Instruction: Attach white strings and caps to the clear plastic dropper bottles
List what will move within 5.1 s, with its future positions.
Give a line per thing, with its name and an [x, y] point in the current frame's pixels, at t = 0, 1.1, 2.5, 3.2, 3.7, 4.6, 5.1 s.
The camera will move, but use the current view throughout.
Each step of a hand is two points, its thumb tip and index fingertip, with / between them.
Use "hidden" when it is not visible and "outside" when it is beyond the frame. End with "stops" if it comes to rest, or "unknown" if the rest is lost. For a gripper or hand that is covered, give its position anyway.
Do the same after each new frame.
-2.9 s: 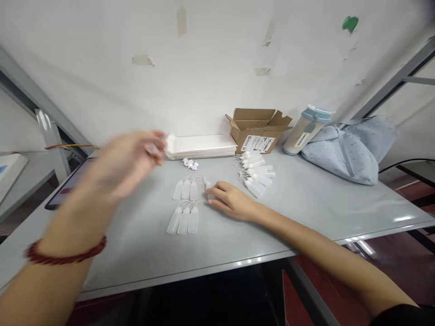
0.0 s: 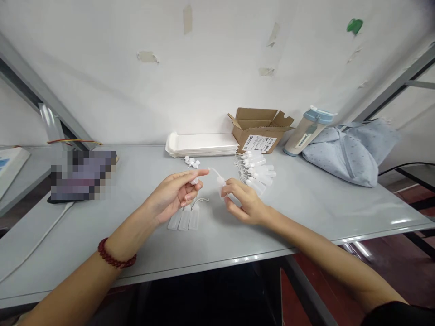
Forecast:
clear plastic dropper bottle: [224, 187] [219, 196] [220, 201] [221, 200] [221, 197] [223, 190] [222, 197]
small white bottle cap: [195, 180] hidden [208, 187] [209, 187] [212, 189] [217, 182] [214, 191]
left hand: [200, 173]/[208, 173] [205, 175]/[201, 180] [213, 187]/[207, 186] [215, 189]/[206, 182] [216, 194]/[216, 176] [200, 171]/[198, 181] [215, 187]/[214, 193]
right hand: [228, 199]/[223, 201] [226, 203]/[211, 179] [225, 198]/[205, 188] [225, 195]/[209, 188] [222, 198]/[205, 186] [227, 192]/[213, 187] [223, 195]/[209, 197]

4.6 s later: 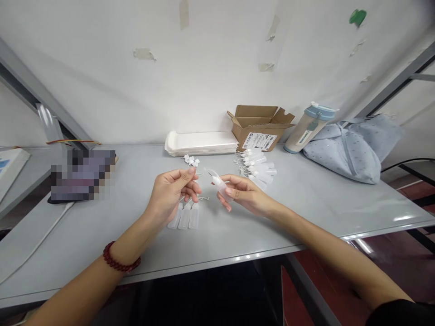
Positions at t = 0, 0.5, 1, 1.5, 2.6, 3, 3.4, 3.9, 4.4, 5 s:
clear plastic dropper bottle: [223, 188] [222, 195] [220, 194] [224, 193] [221, 190] [222, 188] [222, 189] [222, 188] [221, 189] [229, 173]
small white bottle cap: [216, 180] [214, 190] [214, 188] [214, 187] [214, 187] [214, 185] [212, 186] [214, 187] [214, 189] [223, 174]
left hand: [199, 170]/[198, 180] [214, 186]/[214, 191] [214, 189]/[208, 197] [216, 188]/[214, 184] [214, 184]/[212, 191] [215, 186]/[215, 187] [214, 183]/[210, 196] [216, 189]/[215, 194] [217, 189]/[214, 203] [207, 185]/[208, 188]
right hand: [227, 190]/[213, 185] [223, 194]/[208, 196] [219, 195]/[208, 193] [224, 189]/[208, 175] [219, 191]/[217, 191] [224, 182]/[219, 191] [218, 192]/[216, 188] [224, 183]/[220, 192] [225, 186]/[217, 191] [234, 166]/[235, 180]

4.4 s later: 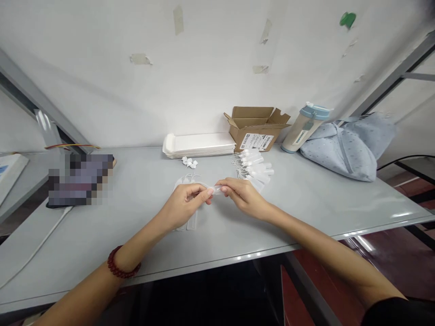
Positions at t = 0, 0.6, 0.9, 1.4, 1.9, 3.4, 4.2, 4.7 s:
clear plastic dropper bottle: [217, 190] [226, 174] [255, 150] [254, 155] [255, 155] [251, 154] stops
clear plastic dropper bottle: [192, 221] [192, 221] [192, 221] [192, 221] [192, 221] [191, 217] [212, 193] [218, 193]
small white bottle cap: [211, 190] [220, 175] [247, 152] [246, 154] [246, 154] hidden hidden hidden
small white bottle cap: hidden hidden hidden hidden [193, 164] [192, 171] [199, 176] [208, 186]
left hand: [214, 190]/[211, 204] [205, 186]/[206, 190] [179, 171]/[183, 172] [190, 165]/[194, 164] [195, 167]/[195, 166] [193, 174]/[194, 171] [202, 177]/[202, 178] [210, 187]/[211, 187]
right hand: [222, 186]/[215, 192] [231, 167]/[233, 181] [258, 148]/[256, 147] [257, 155]/[257, 155] [257, 158]/[258, 156] [200, 239]/[191, 218] [214, 204]/[208, 199] [223, 201]/[217, 201]

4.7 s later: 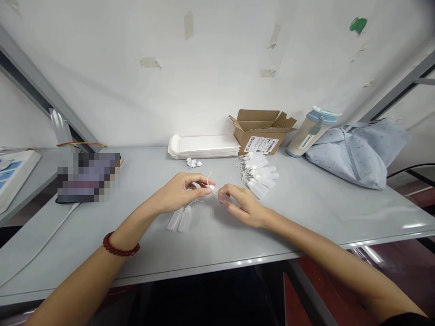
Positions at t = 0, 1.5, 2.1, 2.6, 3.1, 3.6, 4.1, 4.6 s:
clear plastic dropper bottle: [222, 196] [238, 179] [231, 188] [233, 194] [228, 190] [230, 187] stops
small white bottle cap: [211, 187] [229, 170] [221, 184] [220, 190] [215, 186] [219, 186] stops
left hand: [213, 189]/[215, 189] [206, 172]/[206, 184] [221, 186]/[223, 186] [225, 193]/[224, 194] [221, 190]/[219, 192] [221, 188]/[221, 189] [218, 185]/[214, 194] [221, 188]/[219, 191]
right hand: [227, 204]/[221, 204] [240, 173]/[238, 172] [231, 183]/[227, 181] [229, 185]/[224, 185] [221, 199]/[222, 182] [225, 192]/[222, 186] [226, 188]/[221, 194] [227, 186]/[225, 191]

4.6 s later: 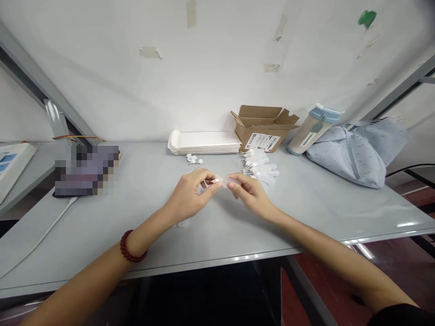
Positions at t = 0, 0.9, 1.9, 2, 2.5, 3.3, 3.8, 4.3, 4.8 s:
clear plastic dropper bottle: [228, 183] [228, 186] [253, 156] stops
clear plastic dropper bottle: [184, 223] [184, 223] [184, 223] [184, 223] [184, 223] [184, 217] [187, 215] [196, 216] [204, 207]
small white bottle cap: [218, 181] [221, 188] [246, 163] stops
left hand: [221, 184]/[219, 187] [225, 192]/[220, 198] [205, 170]/[211, 172] [205, 170]/[210, 173] [192, 163]/[198, 162] [191, 161]/[195, 159] [193, 161]/[196, 159] [194, 163]/[195, 161] [194, 159]/[192, 160]
right hand: [227, 183]/[224, 188] [230, 182]/[225, 190] [260, 150]/[255, 149] [260, 151]/[255, 151] [265, 148]/[261, 149] [197, 231]/[186, 213] [192, 243]/[182, 219] [193, 234]/[191, 223] [202, 224]/[202, 219]

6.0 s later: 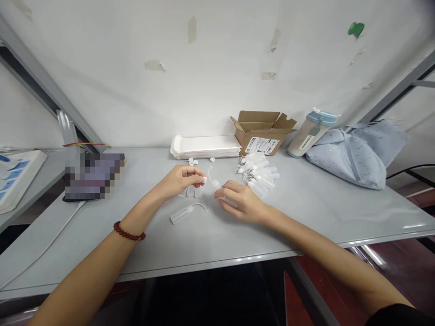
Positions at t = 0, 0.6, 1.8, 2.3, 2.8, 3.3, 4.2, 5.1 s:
clear plastic dropper bottle: [218, 188] [228, 188] [228, 186] [230, 184] [231, 185] [228, 182] [228, 183] [228, 188]
small white bottle cap: [205, 179] [215, 180] [218, 184] [220, 183] [219, 184] [219, 184] [221, 185] [222, 191]
left hand: [205, 178]/[207, 181] [217, 181]/[217, 184] [220, 184]/[214, 197] [223, 184]/[220, 192] [224, 186]/[221, 192] [222, 187]/[221, 191] [224, 185]/[220, 201] [225, 195]/[215, 199]
right hand: [221, 201]/[215, 202] [230, 185]/[230, 187] [229, 177]/[227, 183] [231, 175]/[229, 181] [231, 173]/[228, 181] [231, 178]/[228, 184] [231, 180]/[226, 183] [227, 178]/[230, 188]

